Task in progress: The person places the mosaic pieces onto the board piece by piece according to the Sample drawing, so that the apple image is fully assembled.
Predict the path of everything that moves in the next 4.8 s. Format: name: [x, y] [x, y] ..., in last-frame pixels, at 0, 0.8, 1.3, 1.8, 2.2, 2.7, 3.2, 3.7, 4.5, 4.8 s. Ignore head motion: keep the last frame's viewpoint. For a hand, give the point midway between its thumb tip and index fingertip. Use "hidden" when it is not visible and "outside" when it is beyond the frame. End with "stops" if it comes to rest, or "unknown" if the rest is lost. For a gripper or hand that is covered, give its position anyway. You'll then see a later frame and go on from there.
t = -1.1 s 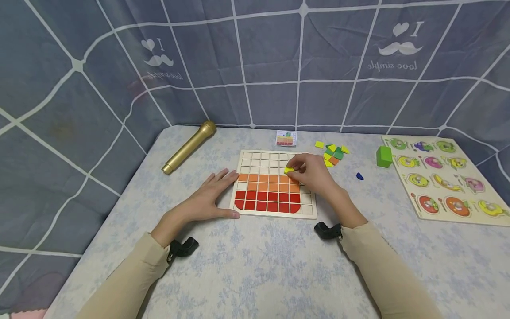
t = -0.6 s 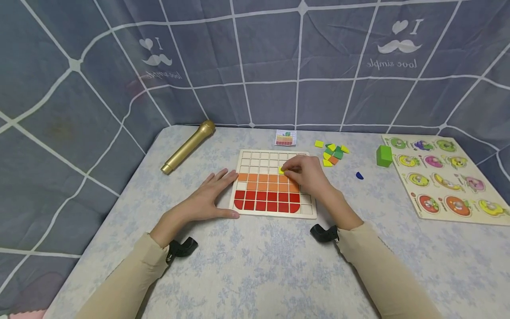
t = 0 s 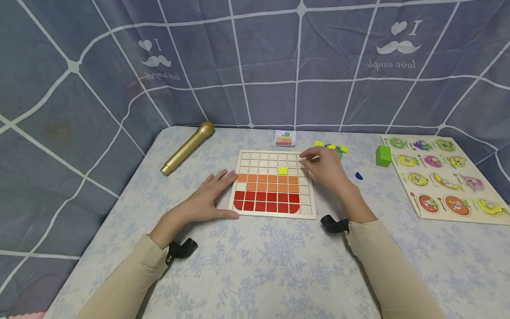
orange square tile: [333, 160] [332, 160] [334, 158] [302, 163] [278, 177] [263, 183] [240, 186] stops
right hand: [300, 159] [329, 160] [329, 157] [301, 164] [277, 177] [260, 184] [239, 186] [236, 186] [276, 158] [305, 150]

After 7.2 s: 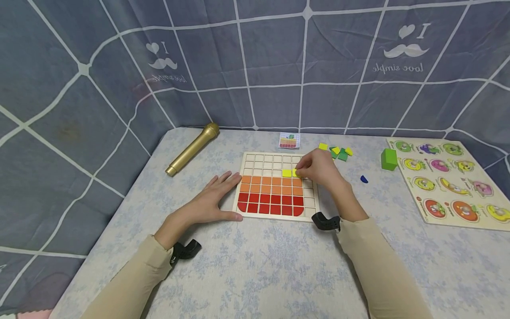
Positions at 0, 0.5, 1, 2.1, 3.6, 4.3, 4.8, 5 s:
yellow rounded tile: [329, 159] [329, 159] [329, 159] [322, 162] [276, 173] stops
right hand: [294, 172] [297, 168] [325, 153] [320, 162] [275, 169] [293, 158] [336, 141] [339, 144]

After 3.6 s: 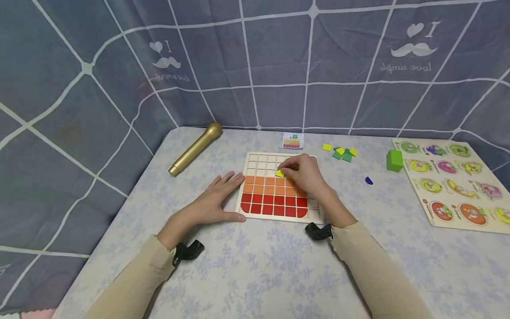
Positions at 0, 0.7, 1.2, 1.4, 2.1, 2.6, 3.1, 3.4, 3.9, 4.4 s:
yellow rounded tile: [354, 152] [354, 152] [354, 152] [354, 152] [352, 153] [348, 150] [320, 152] [298, 154] [272, 174] [271, 172]
right hand: [278, 170] [297, 159] [341, 142] [344, 144] [346, 152] [348, 148] [321, 148] [296, 154] [271, 175] [269, 174]

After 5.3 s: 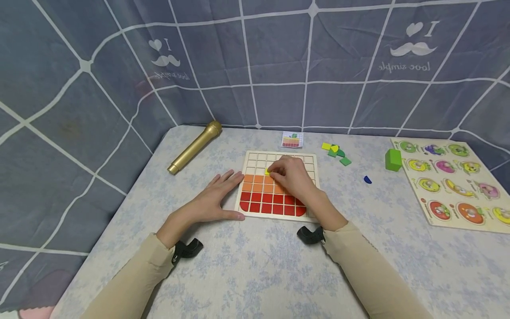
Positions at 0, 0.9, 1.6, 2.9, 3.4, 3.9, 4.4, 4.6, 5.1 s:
yellow rounded tile: [335, 148] hidden [332, 150] [316, 151] [319, 154] [324, 158] [325, 161] [325, 162] [310, 160]
right hand: [266, 173] [315, 147] [333, 149] [317, 152] [315, 154] [320, 158] [325, 157] [323, 156] [309, 154]

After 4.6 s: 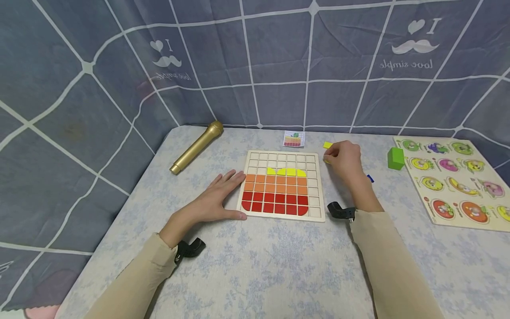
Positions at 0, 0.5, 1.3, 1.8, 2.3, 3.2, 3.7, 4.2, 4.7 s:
yellow rounded tile: [327, 161] [312, 159] [259, 169] [252, 170] stops
yellow square tile: [328, 144] [328, 144] [328, 144] [328, 144] [328, 144] [327, 145] [325, 145] [285, 156] [262, 170]
right hand: [324, 156] [311, 153] [260, 165] [253, 165] [259, 160] [327, 143] [324, 144] [283, 157] [259, 170]

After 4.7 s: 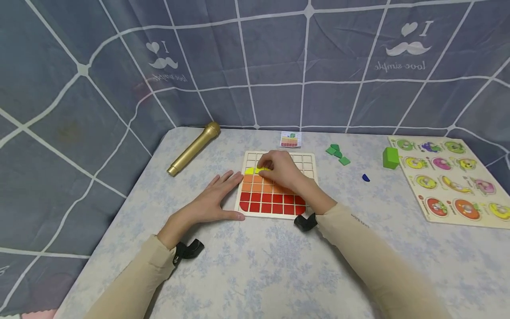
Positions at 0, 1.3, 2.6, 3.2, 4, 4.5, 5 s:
green square tile: [344, 160] hidden [291, 161] [278, 165] stops
right hand: [256, 170] [332, 151] [289, 162] [274, 165] [303, 149] [329, 151] [329, 150]

